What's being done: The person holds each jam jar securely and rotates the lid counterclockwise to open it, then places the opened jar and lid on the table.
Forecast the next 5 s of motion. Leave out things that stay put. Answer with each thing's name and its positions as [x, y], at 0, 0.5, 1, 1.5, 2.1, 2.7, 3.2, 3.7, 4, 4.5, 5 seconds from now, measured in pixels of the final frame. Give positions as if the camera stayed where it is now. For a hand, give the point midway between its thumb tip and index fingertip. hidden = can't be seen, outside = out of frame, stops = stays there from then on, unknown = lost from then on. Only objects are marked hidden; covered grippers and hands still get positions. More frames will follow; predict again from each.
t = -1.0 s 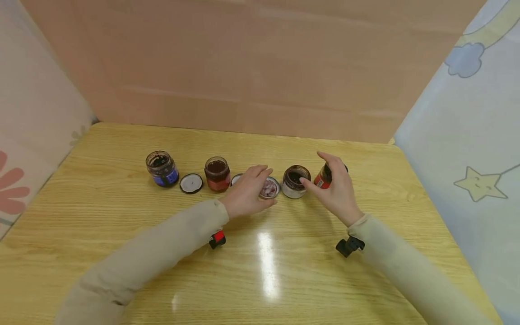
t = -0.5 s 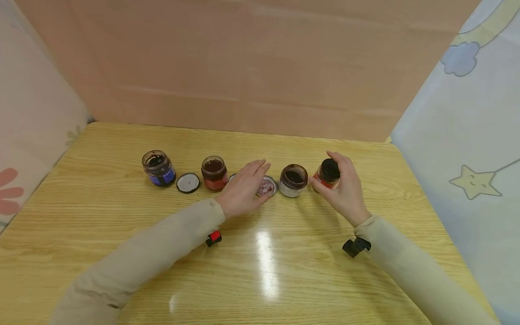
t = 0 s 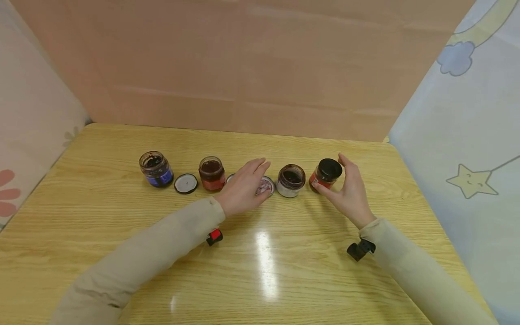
jam jar with red-orange label: [325, 177] [326, 176] [327, 177] [328, 176] [328, 175] [329, 176] [334, 171] [334, 171] [332, 174] [328, 179] [323, 187]
black jar lid: [329, 169] [330, 169] [330, 169] [330, 169] [330, 169] [331, 170] [337, 164] [335, 164] [330, 166] [321, 173] [313, 181]
left hand: [274, 177] [279, 176] [284, 176] [286, 176] stops
right hand: [334, 169] [334, 174] [329, 177] [326, 176] [326, 177] [328, 178] [332, 172] [332, 173] [330, 176] [324, 182] [317, 190]

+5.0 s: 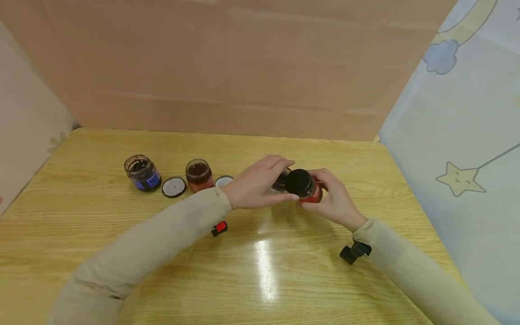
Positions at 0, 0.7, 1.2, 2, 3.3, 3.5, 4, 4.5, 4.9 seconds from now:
left hand: [300, 180] [307, 192] [307, 193] [308, 192] [305, 178] [307, 177] [308, 181] [307, 188] [310, 184]
right hand: [305, 190] [300, 193] [298, 194] [297, 193] [295, 184] [298, 182] [298, 183] [299, 187] [301, 188]

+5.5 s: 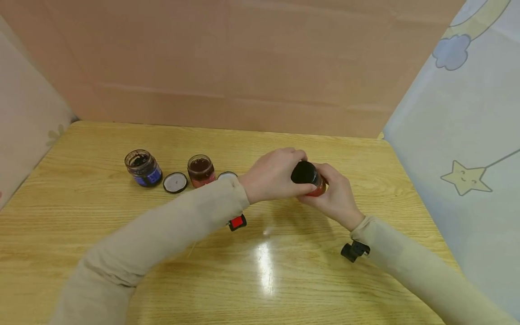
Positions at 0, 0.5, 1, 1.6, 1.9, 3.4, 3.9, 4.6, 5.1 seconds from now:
jam jar with red-orange label: [312, 182] [312, 184] [311, 187] [315, 186] [316, 186] [328, 183] [336, 182] [346, 182] [346, 183]
black jar lid: [304, 174] [302, 177] [303, 182] [303, 180] [301, 178] [299, 180] [308, 178] [316, 191] [318, 193]
left hand: [315, 181] [312, 182] [310, 183] [317, 187] [316, 184] [310, 181] [317, 180] [327, 189] [327, 190]
right hand: [306, 183] [306, 186] [304, 188] [309, 189] [309, 188] [324, 185] [333, 185] [343, 186] [345, 187]

